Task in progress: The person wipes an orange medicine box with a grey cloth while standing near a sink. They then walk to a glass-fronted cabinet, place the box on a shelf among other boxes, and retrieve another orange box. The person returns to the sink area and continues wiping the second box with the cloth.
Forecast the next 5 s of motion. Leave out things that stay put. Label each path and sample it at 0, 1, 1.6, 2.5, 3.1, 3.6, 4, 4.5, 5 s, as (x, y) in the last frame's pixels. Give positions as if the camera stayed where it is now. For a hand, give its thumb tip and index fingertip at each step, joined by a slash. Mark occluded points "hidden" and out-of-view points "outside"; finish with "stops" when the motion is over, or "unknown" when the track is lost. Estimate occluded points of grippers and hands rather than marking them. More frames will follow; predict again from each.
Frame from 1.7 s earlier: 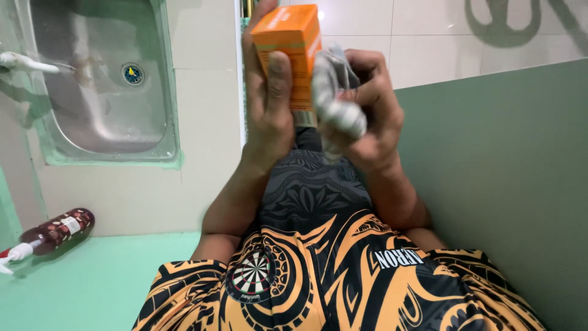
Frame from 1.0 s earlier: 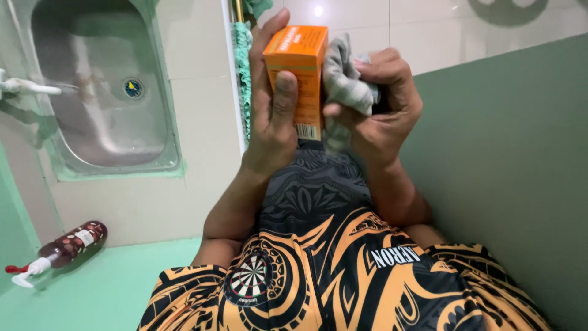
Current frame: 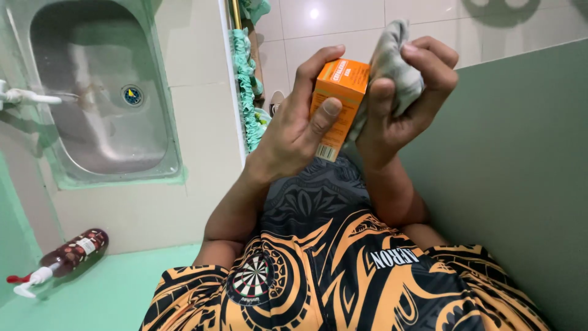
orange medicine box: (336, 103) (264, 66) (306, 93) (284, 78) (313, 105) (296, 92) (296, 94) (304, 91) (303, 83)
grey striped cloth: (393, 74) (319, 109) (358, 80) (330, 76) (365, 69) (343, 82) (349, 88) (352, 88) (341, 101)
left hand: (335, 103)/(337, 52) (256, 65)/(237, 12) (304, 102)/(286, 37) (268, 68)/(268, 27) (300, 95)/(308, 43) (278, 80)/(284, 35) (275, 82)/(285, 35) (284, 76)/(298, 27) (296, 80)/(297, 36)
right hand: (389, 84)/(407, 58) (312, 123)/(318, 101) (348, 101)/(357, 69) (321, 91)/(330, 54) (355, 98)/(369, 50) (344, 106)/(347, 59) (352, 114)/(350, 65) (350, 111)/(355, 65) (329, 127)/(355, 75)

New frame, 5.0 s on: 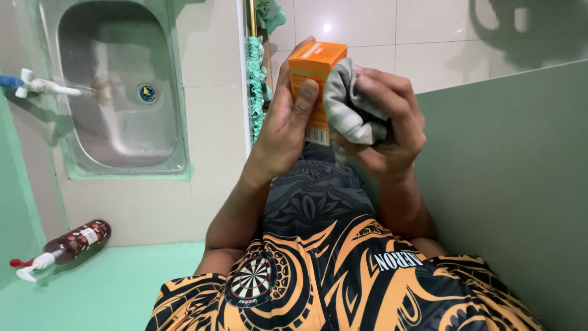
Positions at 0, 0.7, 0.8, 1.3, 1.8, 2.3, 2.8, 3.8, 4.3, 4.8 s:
orange medicine box: (315, 87) (314, 89) (318, 97) (298, 79) (300, 77) (301, 86) (306, 82) (326, 130) (318, 73) (308, 93)
grey striped cloth: (351, 106) (341, 110) (356, 91) (328, 122) (325, 131) (337, 120) (338, 112) (371, 102) (334, 125) (343, 115)
left hand: (309, 84)/(313, 44) (301, 79)/(318, 40) (308, 84)/(326, 44) (277, 72)/(292, 30) (275, 68)/(287, 28) (299, 81)/(313, 66) (284, 74)/(311, 43) (338, 151)/(340, 93) (296, 72)/(325, 67) (313, 131)/(310, 55)
right hand: (338, 130)/(366, 82) (331, 120)/(347, 87) (341, 95)/(367, 64) (320, 132)/(330, 106) (324, 142)/(321, 114) (330, 140)/(340, 105) (330, 126)/(341, 98) (357, 116)/(366, 79) (324, 131)/(333, 111) (335, 130)/(352, 98)

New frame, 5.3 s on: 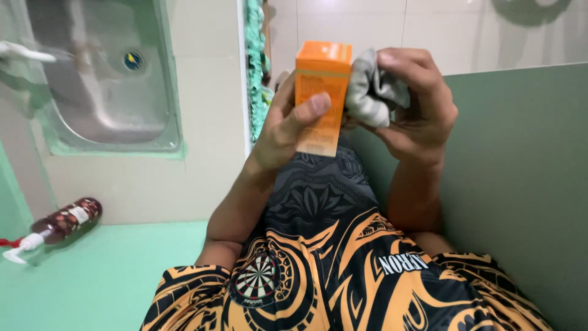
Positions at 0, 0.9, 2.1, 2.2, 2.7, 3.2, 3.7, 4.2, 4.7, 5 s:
orange medicine box: (322, 97) outside outside outside outside outside outside outside outside outside
grey striped cloth: (373, 90) outside outside outside outside outside outside outside outside outside
left hand: (324, 100)/(336, 78) outside outside outside outside outside outside unknown
right hand: (355, 116)/(388, 59) outside outside outside outside outside outside outside outside outside

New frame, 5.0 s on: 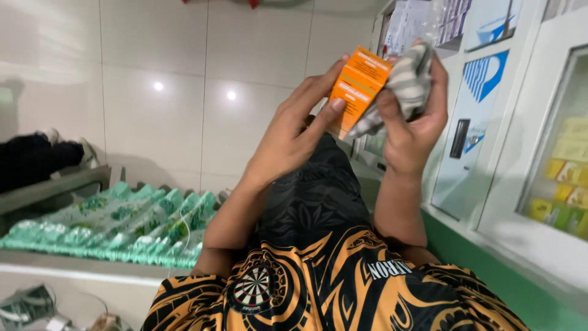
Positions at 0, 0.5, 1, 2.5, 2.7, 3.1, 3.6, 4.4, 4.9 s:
orange medicine box: (356, 92) outside hidden outside outside outside outside hidden hidden
grey striped cloth: (402, 87) outside outside outside outside outside outside outside outside
left hand: (340, 103)/(346, 59) outside outside outside outside outside outside outside outside
right hand: (383, 93)/(422, 50) outside outside outside outside outside outside outside/(508, 1) outside

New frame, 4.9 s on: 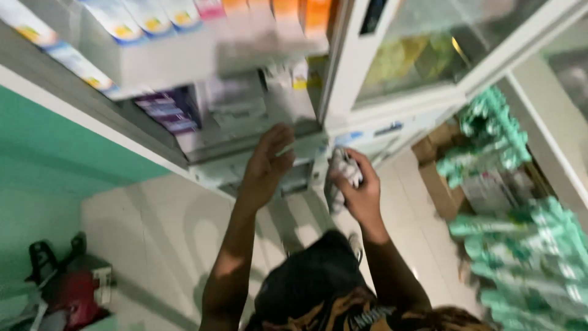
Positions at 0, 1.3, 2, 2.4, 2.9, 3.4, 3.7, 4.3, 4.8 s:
grey striped cloth: (342, 177) outside outside outside outside outside outside outside outside
left hand: (291, 156)/(282, 126) outside outside outside outside outside outside outside outside
right hand: (333, 173)/(343, 149) outside outside outside outside outside outside outside outside

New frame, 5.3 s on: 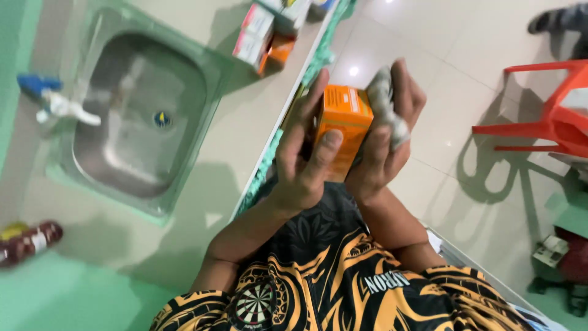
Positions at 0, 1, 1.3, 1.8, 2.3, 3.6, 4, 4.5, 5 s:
grey striped cloth: (388, 109) (398, 228) (432, 280) (464, 295) (413, 273) outside outside outside outside
orange medicine box: (341, 129) (372, 192) (387, 252) (405, 282) (389, 238) outside outside outside outside
left hand: (335, 135)/(318, 76) (377, 212)/(384, 134) (400, 286)/(414, 207) (417, 310)/(444, 240) (389, 258)/(405, 203) outside outside outside outside
right hand: (388, 130)/(404, 69) (374, 242)/(416, 213) (410, 284)/(470, 277) (434, 298)/(514, 314) (391, 279)/(426, 273) outside outside outside outside

